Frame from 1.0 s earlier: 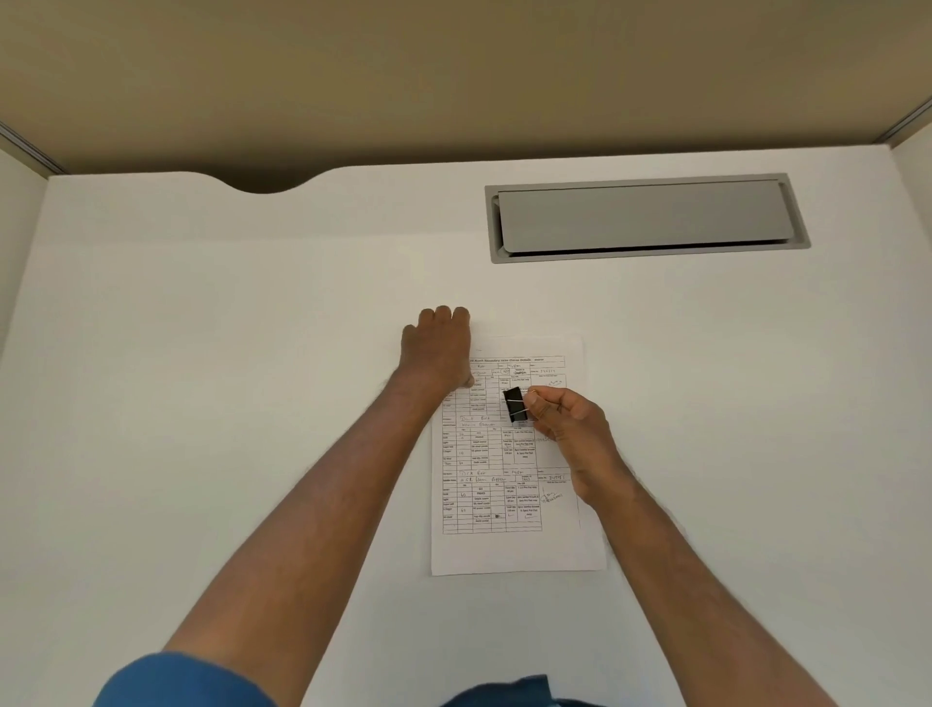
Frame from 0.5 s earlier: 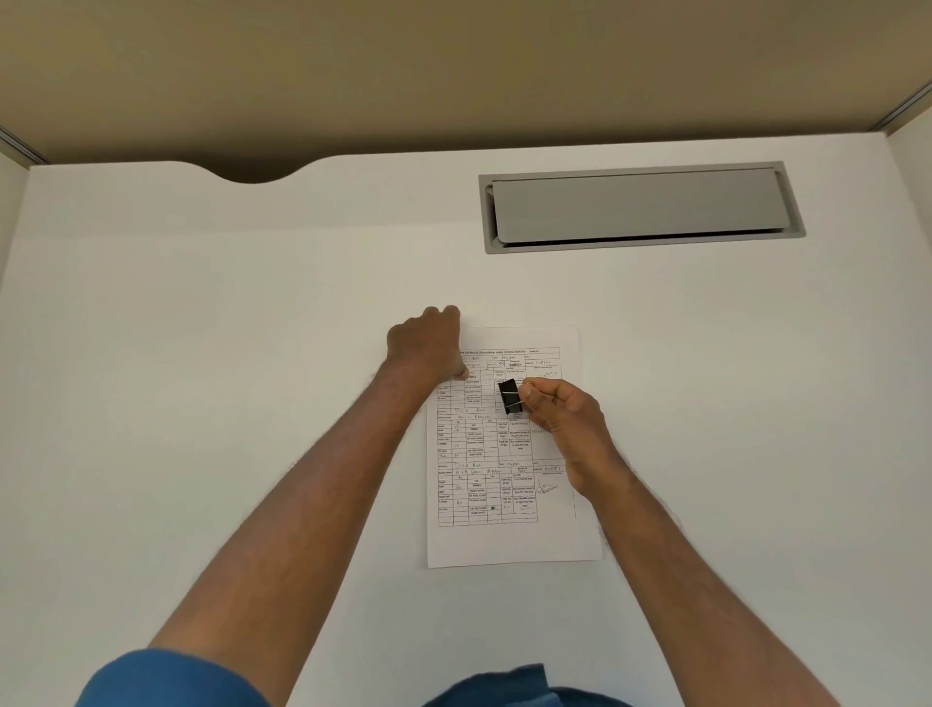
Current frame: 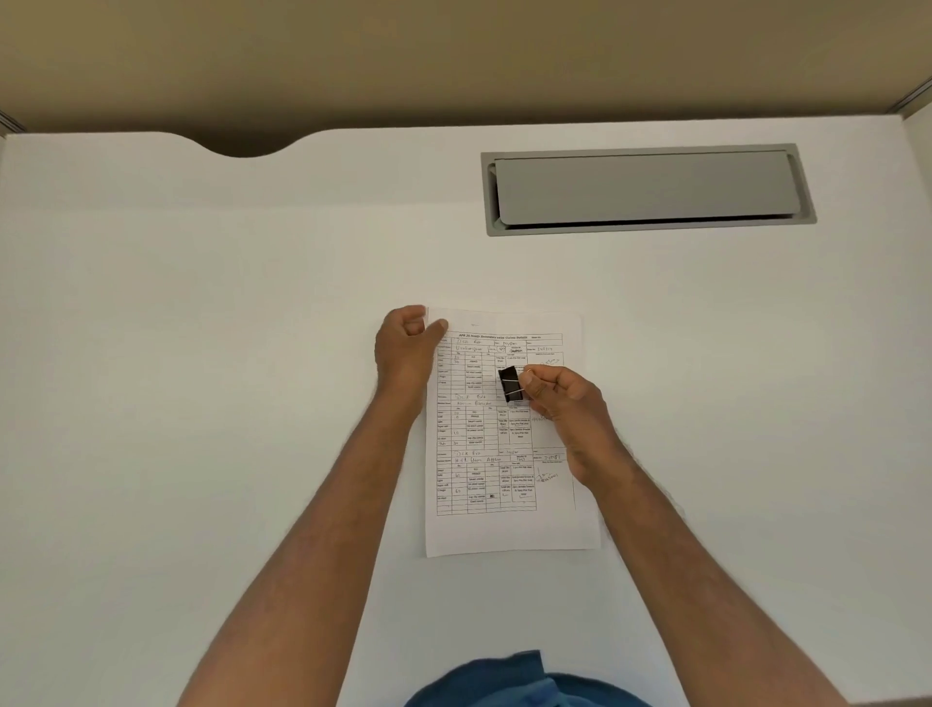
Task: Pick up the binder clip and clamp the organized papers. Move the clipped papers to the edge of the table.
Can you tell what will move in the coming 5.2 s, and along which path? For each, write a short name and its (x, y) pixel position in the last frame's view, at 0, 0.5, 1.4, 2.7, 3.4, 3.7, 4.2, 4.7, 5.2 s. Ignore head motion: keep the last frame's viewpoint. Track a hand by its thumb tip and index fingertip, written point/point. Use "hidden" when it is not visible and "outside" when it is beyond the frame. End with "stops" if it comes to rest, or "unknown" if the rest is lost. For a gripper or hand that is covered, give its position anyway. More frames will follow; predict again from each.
black binder clip: (511, 383) (510, 385) (522, 333) (452, 361) (380, 325) (372, 328) (363, 261) (326, 153) (317, 117)
stack of printed papers: (508, 429) (508, 429) (508, 460) (510, 530) (478, 493) (462, 484) (436, 398) (387, 272) (366, 225)
left hand: (442, 324)/(426, 313) (441, 332)/(448, 321) (454, 362)/(460, 383) (430, 398)/(453, 408) (368, 372)/(393, 365) (362, 373)/(385, 365) (363, 387)/(379, 379) (317, 293)/(328, 298) (308, 254)/(307, 251)
right hand: (525, 378)/(523, 373) (522, 381)/(523, 375) (534, 337)/(546, 321) (528, 415)/(538, 338) (544, 476)/(540, 450) (549, 496)/(546, 475) (532, 420)/(531, 397) (472, 303)/(469, 287) (444, 256)/(450, 239)

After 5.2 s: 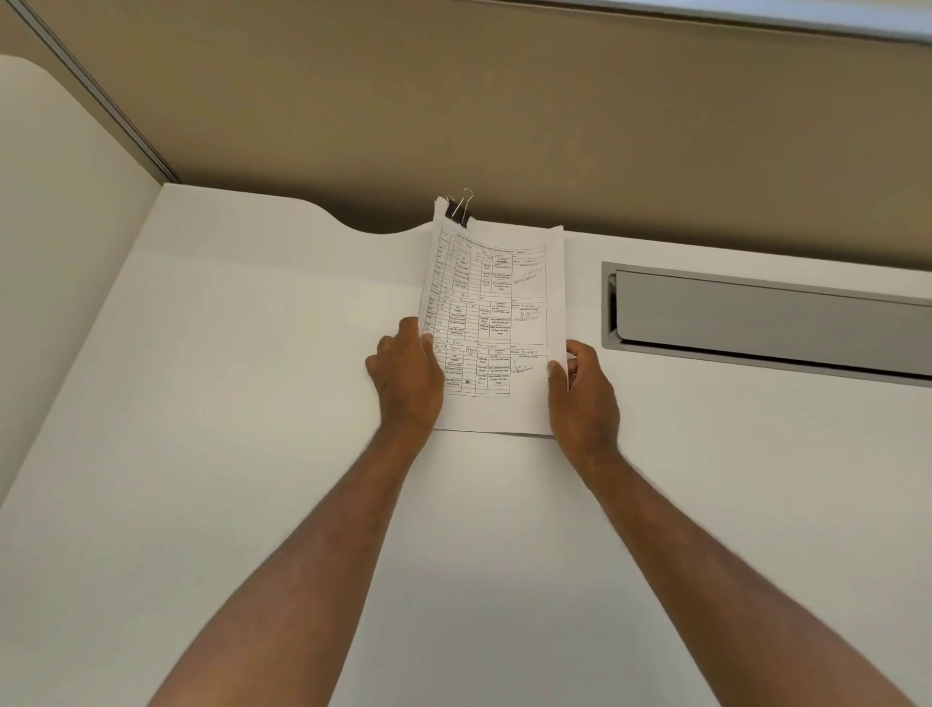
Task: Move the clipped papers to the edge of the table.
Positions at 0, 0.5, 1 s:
black binder clip: (457, 213) (435, 225) (437, 225)
left hand: (419, 339)/(416, 335) (408, 337)/(387, 314) (407, 338)/(386, 314)
right hand: (560, 365)/(566, 347) (541, 369)/(551, 347) (535, 374)/(558, 345)

